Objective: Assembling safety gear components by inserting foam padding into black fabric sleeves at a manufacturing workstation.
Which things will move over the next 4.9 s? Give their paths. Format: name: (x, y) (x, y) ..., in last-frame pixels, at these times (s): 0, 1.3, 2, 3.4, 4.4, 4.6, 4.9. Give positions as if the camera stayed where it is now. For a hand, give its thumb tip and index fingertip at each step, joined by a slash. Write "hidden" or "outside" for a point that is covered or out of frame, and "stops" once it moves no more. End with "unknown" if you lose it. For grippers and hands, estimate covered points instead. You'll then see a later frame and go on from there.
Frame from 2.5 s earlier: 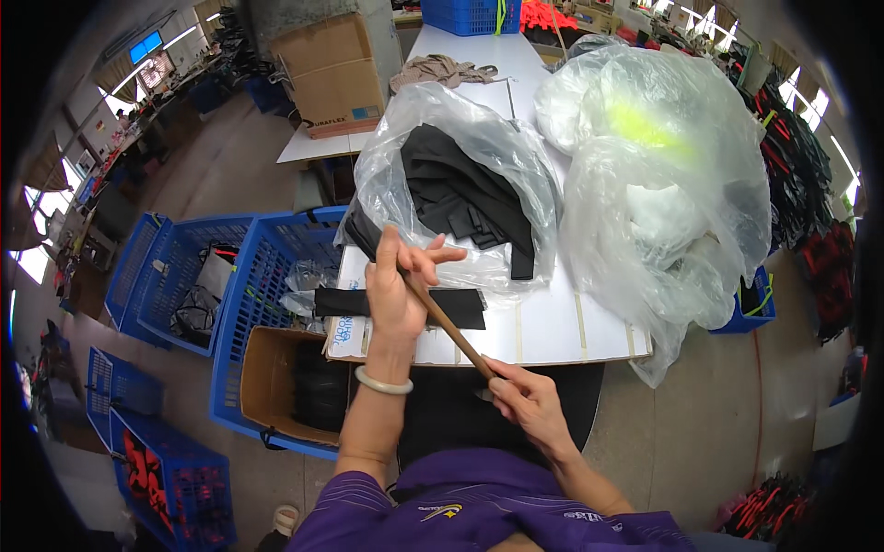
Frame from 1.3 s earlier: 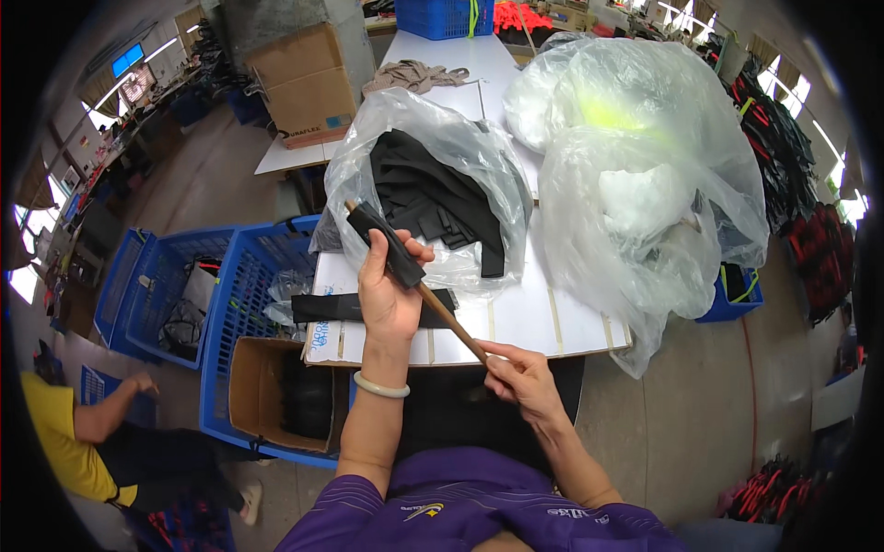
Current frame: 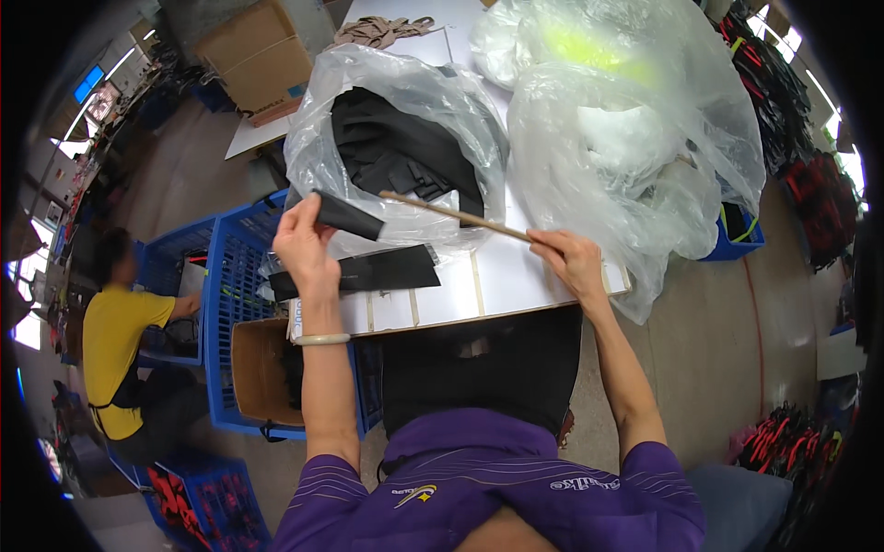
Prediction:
wooden stick: (463, 217) (488, 214) stops
short black fabric sleeve: (347, 215) (475, 265) (491, 289) (509, 267) (381, 309) (420, 306) (464, 313)
long black webbing strap: hidden hidden hidden hidden (494, 269) (520, 296) (508, 293)
left hand: (311, 197)/(311, 200) (446, 234)/(452, 247) (500, 285)/(502, 292) (526, 261)/(527, 261) (389, 296)/(389, 267) (431, 295)/(436, 274) (476, 300)/(485, 291)
right hand: (538, 251)/(534, 235) (494, 281)/(493, 281) (512, 272)/(516, 267) (405, 117)/(404, 104) (476, 264)/(496, 268) (505, 285)/(520, 295) (500, 308)/(512, 284)

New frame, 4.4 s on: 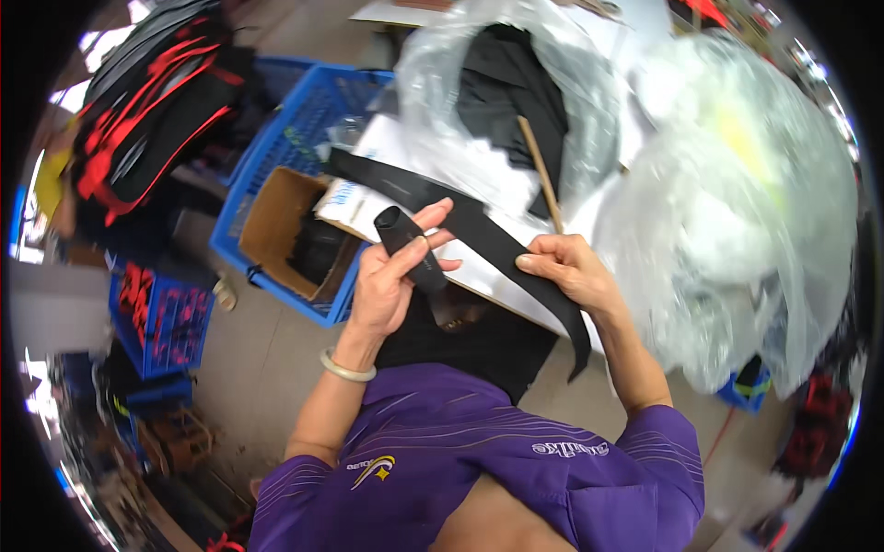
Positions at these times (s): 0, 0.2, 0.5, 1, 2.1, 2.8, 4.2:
short black fabric sleeve: (410, 248) (447, 265) (482, 292) (431, 247) (429, 244) (429, 229) (496, 330)
long black webbing strap: (532, 273) (538, 310) (530, 300) (537, 297) (484, 303) (464, 309) (508, 327)
left hand: (425, 242)/(441, 213) (463, 262)/(479, 244) (499, 290)/(512, 284) (450, 238)/(472, 235) (448, 217)/(439, 222) (443, 206)/(443, 212) (519, 358)/(526, 362)
right hand: (520, 260)/(534, 274) (531, 293)/(538, 309) (515, 308)/(538, 294) (523, 296)/(529, 287) (479, 300)/(487, 299) (439, 319)/(452, 284) (534, 322)/(533, 293)

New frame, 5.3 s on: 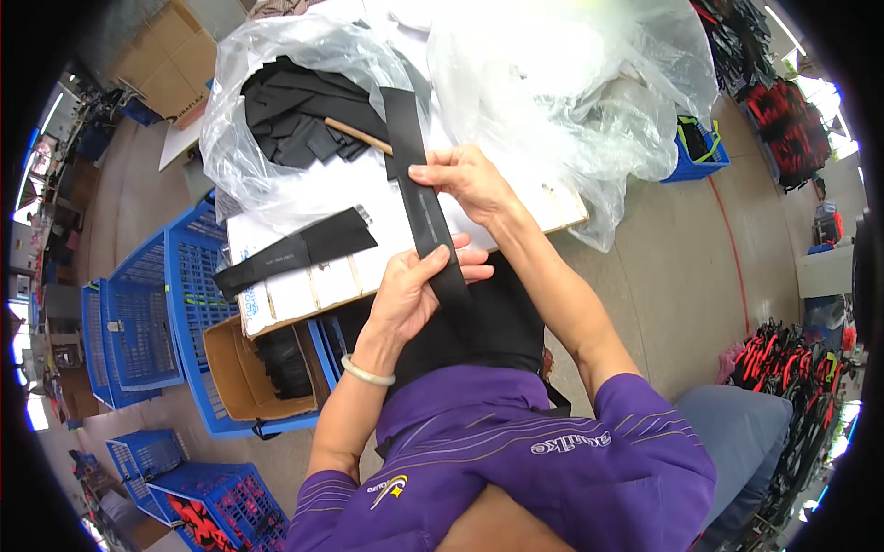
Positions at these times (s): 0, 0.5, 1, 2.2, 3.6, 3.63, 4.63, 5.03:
short black fabric sleeve: (430, 232) (403, 212) (398, 218) (332, 288) (389, 243) (383, 245) (331, 256) (338, 256)
long black webbing strap: (425, 218) (402, 211) (394, 216) (345, 293) (373, 233) (369, 237) (356, 270) (353, 263)
white foam strip: hidden hidden hidden hidden (431, 217) (425, 222) (405, 269) (406, 272)
left hand: (436, 237)/(465, 238) (385, 204)/(390, 191) (371, 184)/(391, 181) (282, 245)/(304, 272) (425, 223)/(423, 190) (419, 226)/(418, 195) (276, 209)/(305, 231) (290, 217)/(322, 234)
right hand: (414, 174)/(418, 180) (426, 249)/(436, 248) (435, 237)/(432, 233) (532, 62)/(534, 58) (431, 204)/(433, 197) (423, 212)/(427, 204) (415, 291)/(428, 273) (393, 275)/(412, 264)

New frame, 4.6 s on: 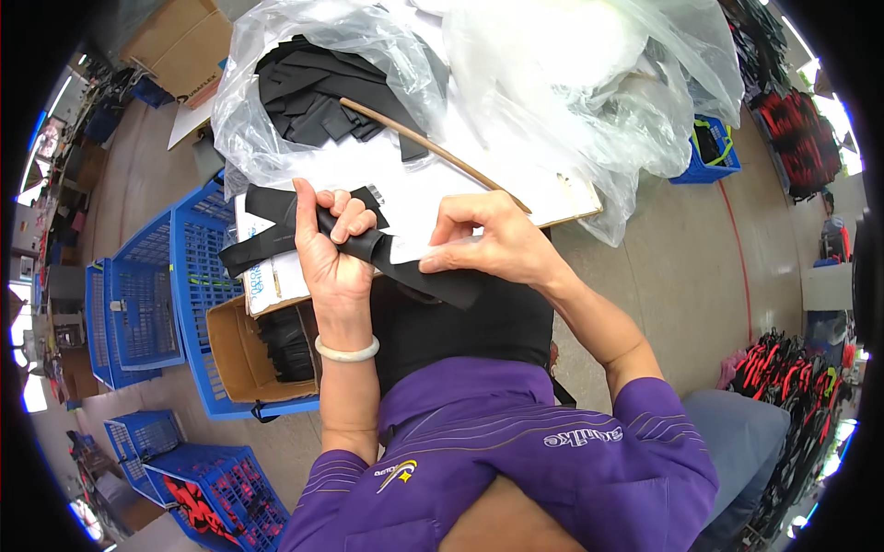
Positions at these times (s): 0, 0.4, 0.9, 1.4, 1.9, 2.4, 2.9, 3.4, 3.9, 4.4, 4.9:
short black fabric sleeve: (345, 233) (353, 232) (344, 233) (342, 235) (342, 248) (343, 200) (288, 266) (457, 224) (459, 216) (473, 222) (473, 222)
long black webbing strap: (370, 248) (369, 240) (356, 241) (355, 243) (335, 235) (325, 196) (291, 265) (444, 227) (452, 218) (470, 223) (470, 223)
white foam strip: (421, 248) (421, 252) (391, 254) hidden hidden hidden hidden hidden hidden hidden hidden
left hand: (291, 182)/(320, 206) (306, 191)/(338, 209) (289, 199)/(325, 206) (290, 205)/(327, 207) (361, 230)/(382, 216) (336, 253)/(348, 241) (279, 270)/(288, 253) (440, 232)/(449, 235) (483, 263)/(487, 214) (490, 263)/(497, 217) (489, 260)/(498, 216)
right hand: (431, 271)/(444, 255) (408, 255)/(428, 244) (409, 265)/(414, 251) (393, 257)/(404, 239) (422, 263)/(427, 250) (385, 216)/(385, 200) (336, 247)/(324, 243) (525, 200)/(529, 187) (528, 219)/(532, 206) (545, 210)/(551, 199) (547, 209)/(553, 197)

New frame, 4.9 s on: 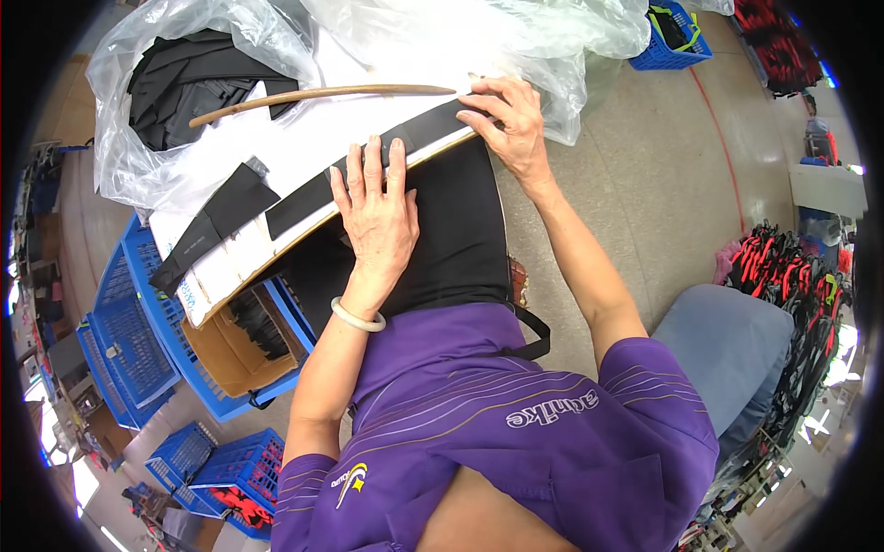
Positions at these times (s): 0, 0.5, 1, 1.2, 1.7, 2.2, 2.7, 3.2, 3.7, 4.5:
short black fabric sleeve: (369, 160) (369, 160) (369, 160) (369, 160) (369, 160) (369, 160) (369, 160) (369, 160) (369, 160) (273, 224)
long black webbing strap: (367, 161) (367, 161) (367, 161) (367, 161) (367, 161) (367, 161) (367, 161) (367, 161) (367, 161) (280, 220)
left hand: (408, 195)/(400, 143) (414, 199)/(402, 143) (410, 194)/(401, 144) (409, 194)/(401, 144) (406, 194)/(398, 144) (405, 188)/(406, 142) (401, 194)/(400, 146) (410, 188)/(408, 149) (425, 182)/(413, 142) (345, 220)/(340, 202)
right hand: (465, 118)/(470, 102) (465, 115)/(469, 99) (468, 113)/(472, 98) (466, 115)/(470, 99) (467, 116)/(470, 100) (470, 110)/(473, 87) (491, 91)/(484, 78) (432, 117)/(432, 100) (300, 210)/(299, 193) (354, 78)/(352, 75)

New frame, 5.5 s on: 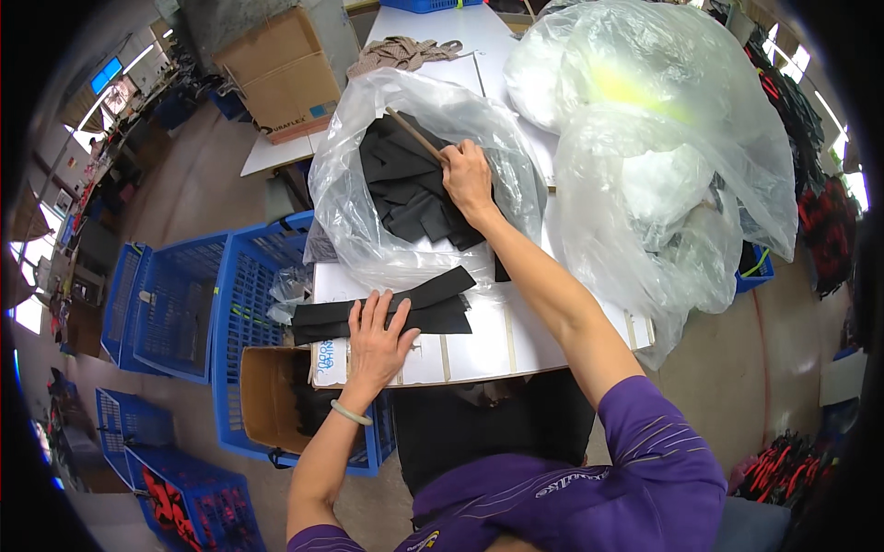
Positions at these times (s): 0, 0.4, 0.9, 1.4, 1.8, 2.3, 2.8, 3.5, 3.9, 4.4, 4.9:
wooden stick: (439, 155) (446, 184) stops
short black fabric sleeve: hidden (423, 224) (447, 242) (486, 339) (482, 350) (488, 348) (501, 326) (476, 346) (476, 301) (486, 282) (488, 300)
left hand: (413, 335)/(404, 304) (409, 330)/(400, 299) (410, 306)/(410, 282) (447, 339)/(456, 339) (407, 333)/(455, 341) (425, 334)/(456, 335) (511, 355)/(498, 324) (467, 338)/(462, 337) (474, 330)/(475, 328) (478, 307)/(484, 298) (499, 321)/(501, 319)
right hand: (444, 165)/(442, 161) (430, 235)/(427, 221) (487, 218)/(478, 215) (538, 316)/(515, 290) (532, 324)/(515, 306) (526, 328)/(519, 318) (519, 343)/(519, 333) (482, 331)/(483, 336) (493, 333)/(493, 324) (507, 307)/(516, 292) (517, 329)/(523, 304)

